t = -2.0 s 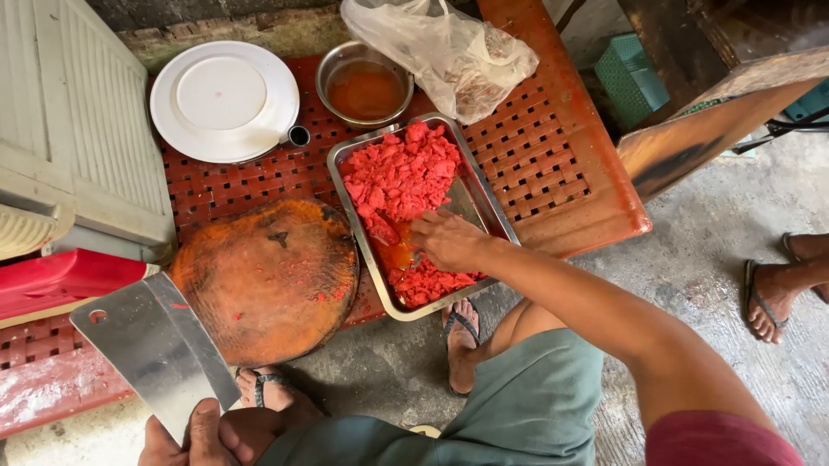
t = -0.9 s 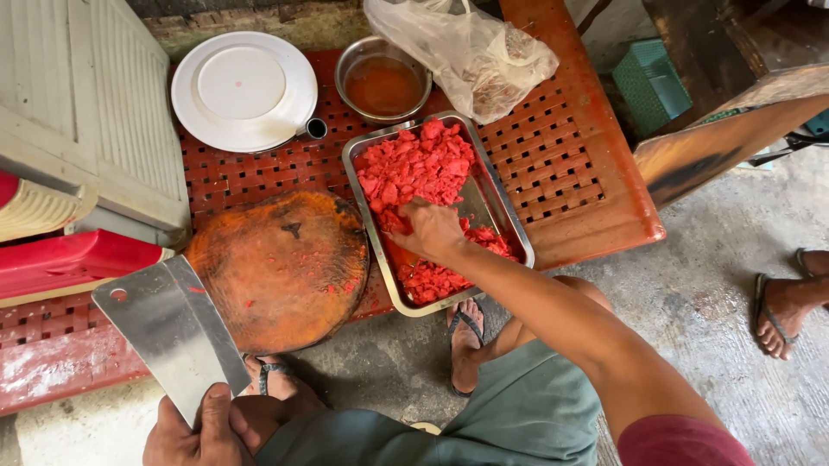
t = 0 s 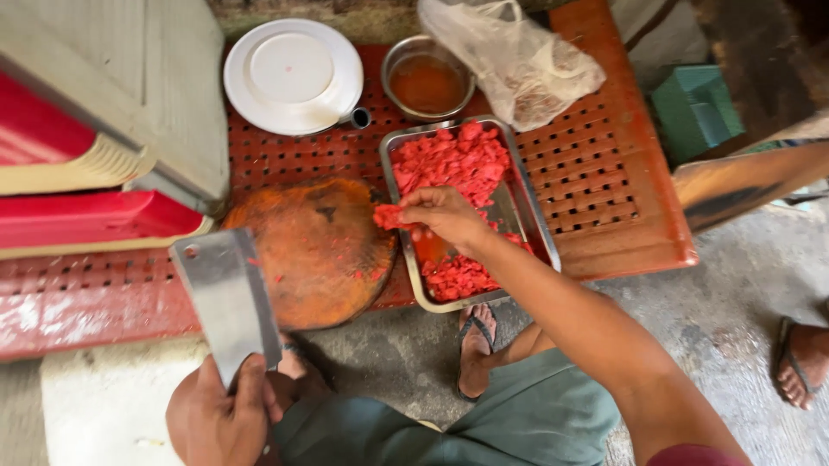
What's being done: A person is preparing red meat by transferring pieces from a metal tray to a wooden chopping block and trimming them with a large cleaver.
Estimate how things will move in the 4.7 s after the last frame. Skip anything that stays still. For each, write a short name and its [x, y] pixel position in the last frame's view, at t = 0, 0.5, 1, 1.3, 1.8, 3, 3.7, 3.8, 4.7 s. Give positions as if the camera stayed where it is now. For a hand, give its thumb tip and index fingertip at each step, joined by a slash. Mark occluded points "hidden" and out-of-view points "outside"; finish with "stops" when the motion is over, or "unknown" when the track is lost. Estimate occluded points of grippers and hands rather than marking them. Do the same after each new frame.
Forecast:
large steel cleaver: [231, 306] [322, 293] [314, 287] [323, 284] [318, 287] [335, 287] [345, 277] [348, 278] [355, 284]
red meat chunk: [390, 216] [350, 256] [341, 256] [343, 255] [342, 255] [359, 260] [371, 260] [374, 259] [378, 263]
left hand: [252, 360]/[255, 397] [328, 356]/[312, 363] [318, 350]/[301, 347] [321, 353]/[312, 353] [315, 362]/[311, 357] [335, 347]/[324, 352] [341, 341]/[332, 349] [335, 346]/[330, 350] [348, 349]/[342, 355]
right hand: [398, 216]/[398, 214] [343, 263]/[344, 244] [349, 261]/[341, 255] [336, 266]/[338, 256] [343, 267]/[343, 255] [352, 264]/[349, 255] [363, 261]/[361, 258] [366, 259]/[362, 256] [368, 263]/[368, 259]

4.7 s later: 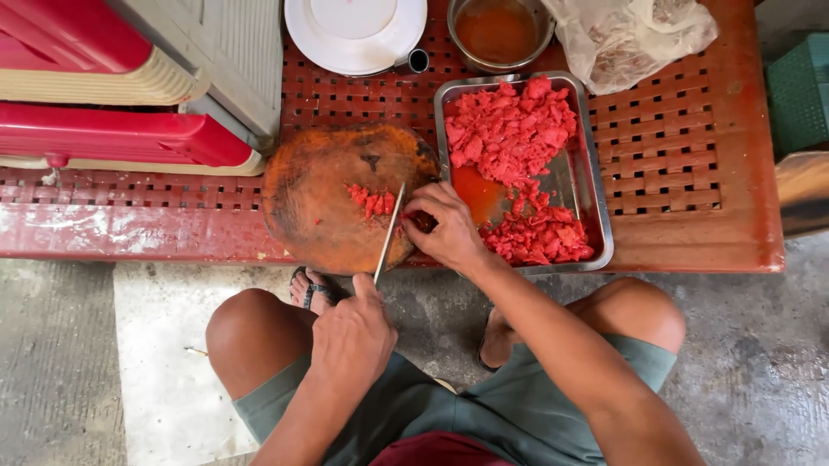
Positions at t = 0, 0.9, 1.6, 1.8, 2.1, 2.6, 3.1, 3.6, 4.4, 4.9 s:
large steel cleaver: [389, 237] [244, 225] [228, 221] [226, 221] [237, 218] [241, 217] [245, 221] [241, 220] [240, 217] [248, 221]
red meat chunk: [414, 219] [356, 202] hidden hidden hidden hidden hidden hidden hidden hidden
left hand: [374, 299]/[368, 304] [267, 273]/[273, 286] [260, 271]/[259, 289] [260, 270]/[259, 272] [269, 269]/[265, 275] [274, 266]/[273, 286] [273, 272]/[276, 302] [272, 270]/[278, 309] [274, 267]/[280, 305] [275, 271]/[280, 312]
right hand: [405, 217]/[406, 213] [343, 244]/[344, 178] [368, 230]/[368, 219] [376, 234]/[393, 230] [424, 230]/[439, 239] [515, 219]/[531, 182] [480, 253]/[475, 229] [467, 244]/[463, 222] [561, 133]/[557, 121] [536, 136]/[525, 128]

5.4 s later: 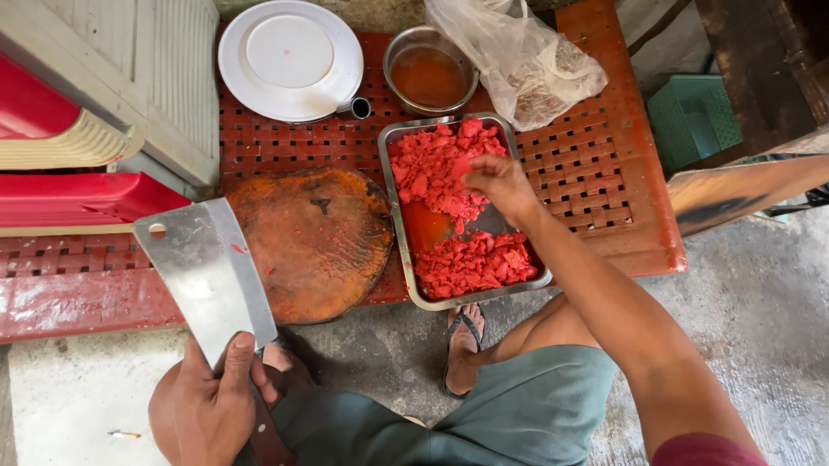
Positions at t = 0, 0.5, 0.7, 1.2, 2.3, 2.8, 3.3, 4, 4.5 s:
large steel cleaver: [210, 280] [314, 285] [325, 284] [334, 273] [350, 272] [312, 303] [238, 301] [206, 302] [205, 303]
red meat chunk: [462, 170] [346, 257] [351, 256] [356, 259] [361, 257] [354, 260] hidden hidden hidden
left hand: [244, 335]/[240, 353] [315, 348]/[298, 354] [324, 349]/[310, 356] [335, 331]/[325, 337] [343, 338]/[335, 336] [319, 360]/[307, 368] [256, 360]/[261, 373] [231, 358]/[236, 345] [231, 357]/[236, 352]
right hand: [463, 180]/[461, 176] [351, 260]/[344, 237] [348, 268]/[348, 243] [350, 266]/[352, 250] [358, 263]/[364, 249] [358, 274]/[354, 246] [330, 272]/[332, 258] [475, 250]/[486, 252] [462, 236]/[456, 221]

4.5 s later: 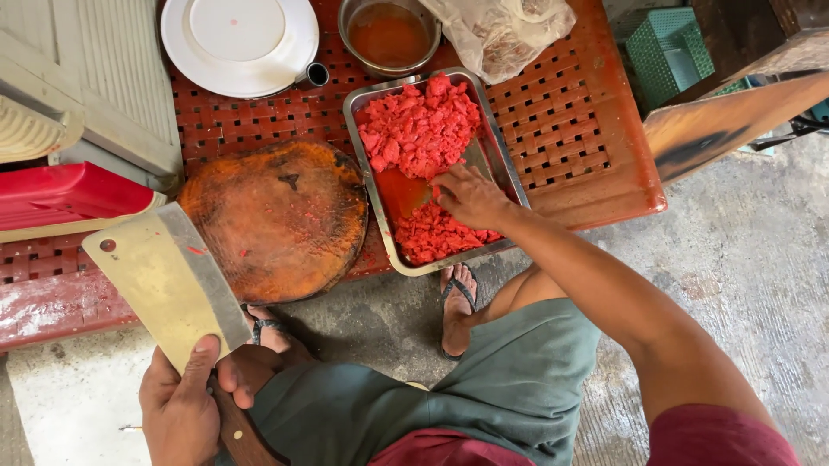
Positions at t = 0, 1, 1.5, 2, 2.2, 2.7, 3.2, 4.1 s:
large steel cleaver: [172, 287] [169, 288] [171, 286] [172, 286] [169, 288] [167, 285] [166, 287] [206, 280]
left hand: [208, 338]/[214, 333] [209, 335]/[217, 371] [211, 332]/[221, 371] [212, 330]/[220, 370] [209, 332]/[221, 372] [211, 330]/[223, 373] [212, 333]/[219, 372] [234, 335]/[229, 349]
right hand: [438, 198]/[431, 184] [428, 180]/[428, 146] [457, 138]/[452, 133] [436, 109]/[436, 121] [413, 114]/[429, 82] [485, 148]/[462, 141] [475, 178]/[460, 172] [380, 201]/[378, 201]

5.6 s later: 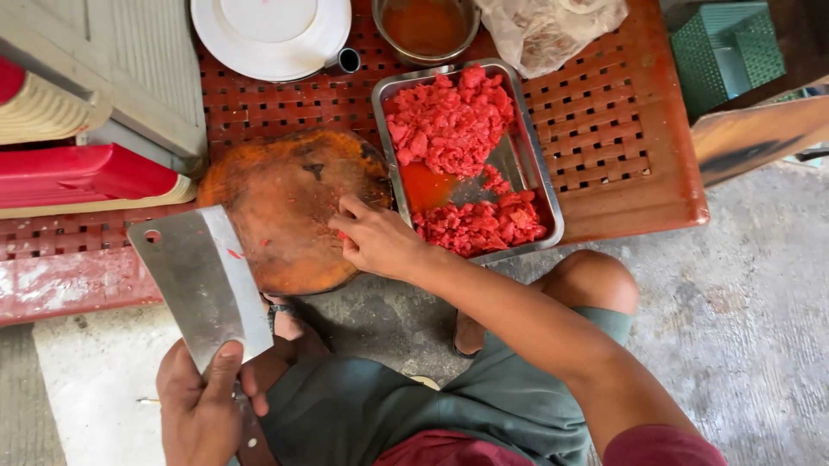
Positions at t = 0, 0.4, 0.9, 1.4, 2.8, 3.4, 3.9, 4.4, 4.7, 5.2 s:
large steel cleaver: [205, 289] [197, 288] [195, 286] [201, 282] [192, 286] stops
small red meat sliver: [343, 236] [391, 229] hidden hidden hidden hidden hidden hidden hidden hidden
left hand: [233, 338]/[238, 366] [229, 334]/[231, 344] [225, 333]/[225, 330] [232, 332]/[234, 336] [227, 338]/[230, 345] [220, 340]/[217, 332] [222, 338]/[219, 334] [228, 334]/[229, 332] [224, 335]/[227, 332] [224, 332]/[233, 348]
right hand: [349, 241]/[336, 228] [399, 240]/[395, 242] [484, 195]/[482, 157] [462, 180]/[467, 175] [507, 165]/[496, 155] [500, 202]/[491, 197] [509, 178]/[500, 159] [442, 180]/[469, 92] [452, 157]/[439, 104] [448, 138]/[446, 121]

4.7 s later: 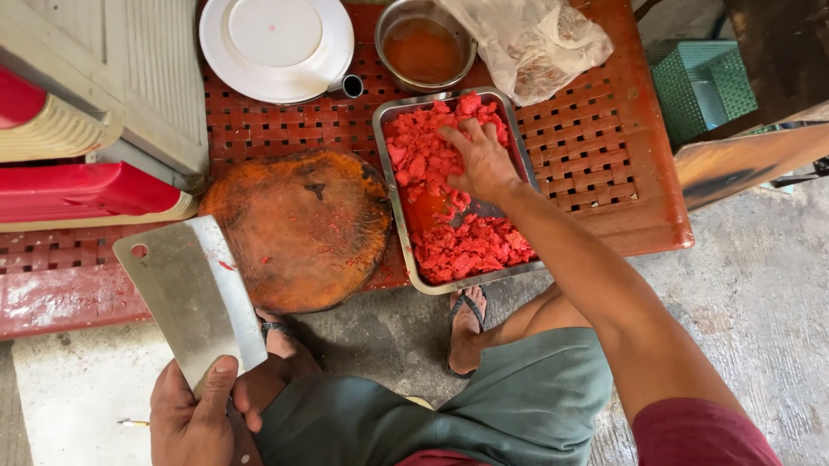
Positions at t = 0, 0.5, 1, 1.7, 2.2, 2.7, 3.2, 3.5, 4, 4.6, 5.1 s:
long red meat strip: hidden hidden hidden hidden hidden hidden hidden hidden [471, 119] [441, 123] [315, 226]
left hand: [225, 353]/[228, 350] [227, 349]/[233, 365] [227, 351]/[232, 360] [234, 350]/[238, 364] [226, 352]/[228, 354] [228, 356]/[233, 383] [230, 346]/[236, 372] [229, 347]/[233, 364] [230, 345]/[235, 360] [230, 351]/[237, 390] [218, 355]/[234, 397]
right hand: [450, 180]/[438, 130] [447, 161]/[444, 146] [466, 135]/[468, 138] [468, 230]/[452, 221] [450, 223]/[443, 218] [437, 202]/[405, 191] [486, 189]/[483, 190] [463, 194]/[468, 155] [480, 138]/[462, 142] [461, 103]/[443, 105] [356, 226]/[338, 207]

